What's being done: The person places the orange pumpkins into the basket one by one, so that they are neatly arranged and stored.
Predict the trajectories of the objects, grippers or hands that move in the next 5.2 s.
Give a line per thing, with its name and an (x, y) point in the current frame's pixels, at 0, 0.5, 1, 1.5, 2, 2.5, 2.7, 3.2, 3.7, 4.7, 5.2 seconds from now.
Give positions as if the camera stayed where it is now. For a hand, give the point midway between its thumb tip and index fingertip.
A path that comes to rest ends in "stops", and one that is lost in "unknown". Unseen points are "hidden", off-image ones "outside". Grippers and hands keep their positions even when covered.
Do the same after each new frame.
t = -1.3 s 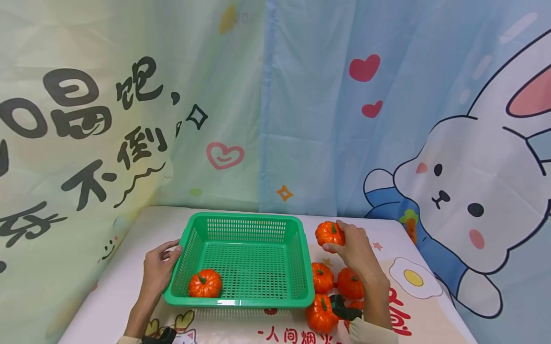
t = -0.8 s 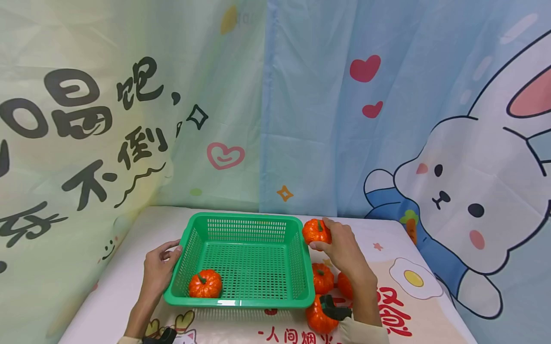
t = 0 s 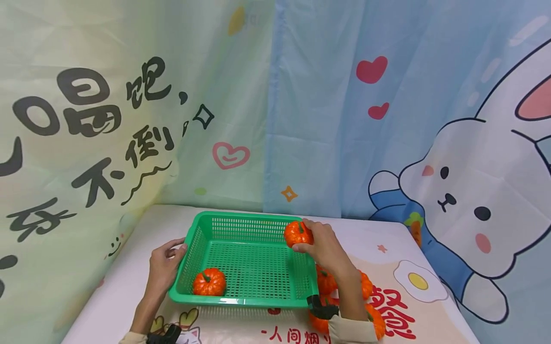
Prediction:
small orange pumpkin: (298, 235) (282, 237) (267, 240) (253, 240) (242, 242) (234, 243) (231, 245) (226, 246) (221, 248) (217, 253) (217, 254)
right hand: (303, 230) (285, 235) (271, 242) (257, 242) (246, 244) (240, 247) (237, 248) (231, 246) (227, 246) (224, 249) (224, 250)

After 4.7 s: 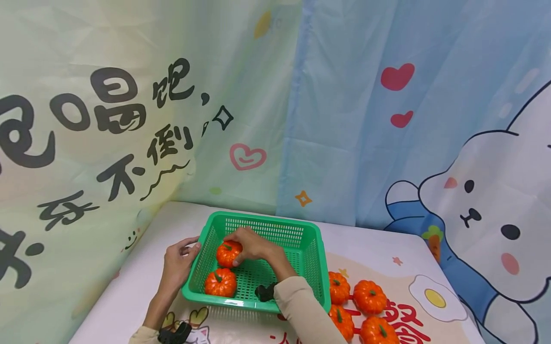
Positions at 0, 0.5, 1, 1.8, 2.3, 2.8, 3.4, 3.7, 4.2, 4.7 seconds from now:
right hand: (236, 250) (236, 251) (238, 251) (239, 248) (250, 243) (265, 243) (291, 240) (303, 242) (321, 245) (335, 249)

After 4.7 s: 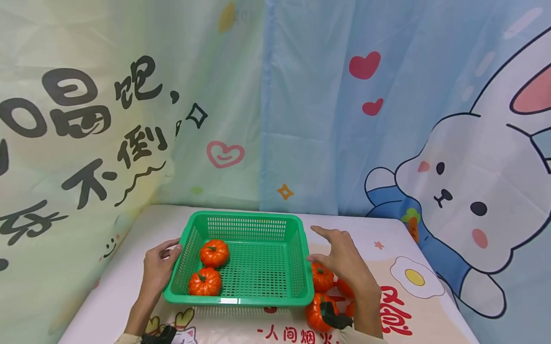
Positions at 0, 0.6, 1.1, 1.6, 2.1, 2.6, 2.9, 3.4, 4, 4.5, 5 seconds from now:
right hand: (316, 239) (323, 247) (322, 259) (322, 267) (321, 269) (321, 270) (320, 270) (320, 270) (322, 268) (324, 266) (326, 265)

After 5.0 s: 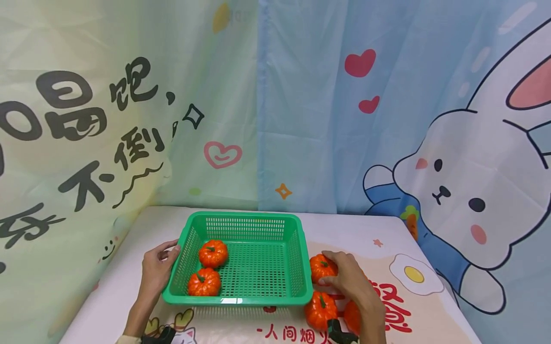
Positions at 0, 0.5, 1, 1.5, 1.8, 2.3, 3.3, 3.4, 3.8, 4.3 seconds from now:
small orange pumpkin: (324, 269) (325, 269) (326, 268) (329, 266) (330, 266) (331, 265) (329, 261) (327, 260) (324, 258) (318, 257)
right hand: (325, 263) (328, 263) (329, 262) (332, 261) (333, 261) (333, 260) (332, 256) (331, 256) (327, 254) (321, 252)

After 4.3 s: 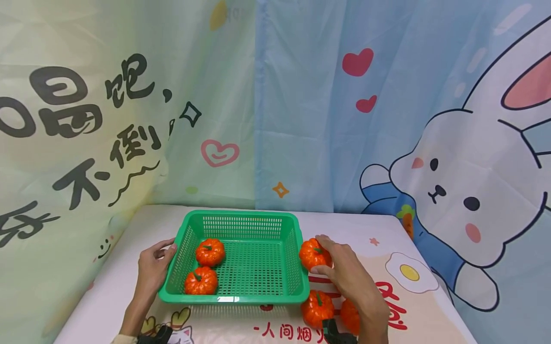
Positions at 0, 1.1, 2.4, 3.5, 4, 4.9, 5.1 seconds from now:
small orange pumpkin: (315, 255) (294, 258) (275, 265) (251, 278) (247, 279) (240, 281) (240, 280)
right hand: (318, 250) (298, 255) (277, 262) (254, 274) (251, 277) (245, 278) (244, 279)

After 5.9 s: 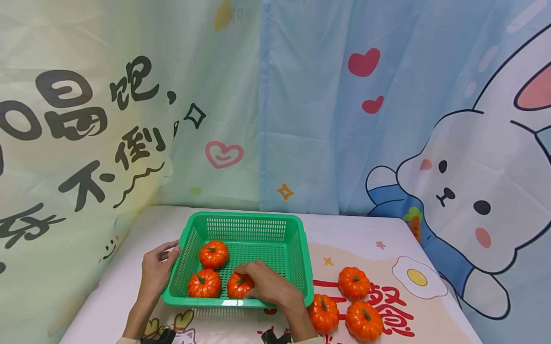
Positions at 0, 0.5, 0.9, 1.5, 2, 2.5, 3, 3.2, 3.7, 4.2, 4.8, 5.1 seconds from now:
right hand: (246, 284) (246, 283) (248, 282) (250, 281) (257, 277) (263, 272) (267, 270) (269, 269) (279, 265) (289, 261) (296, 259) (301, 257)

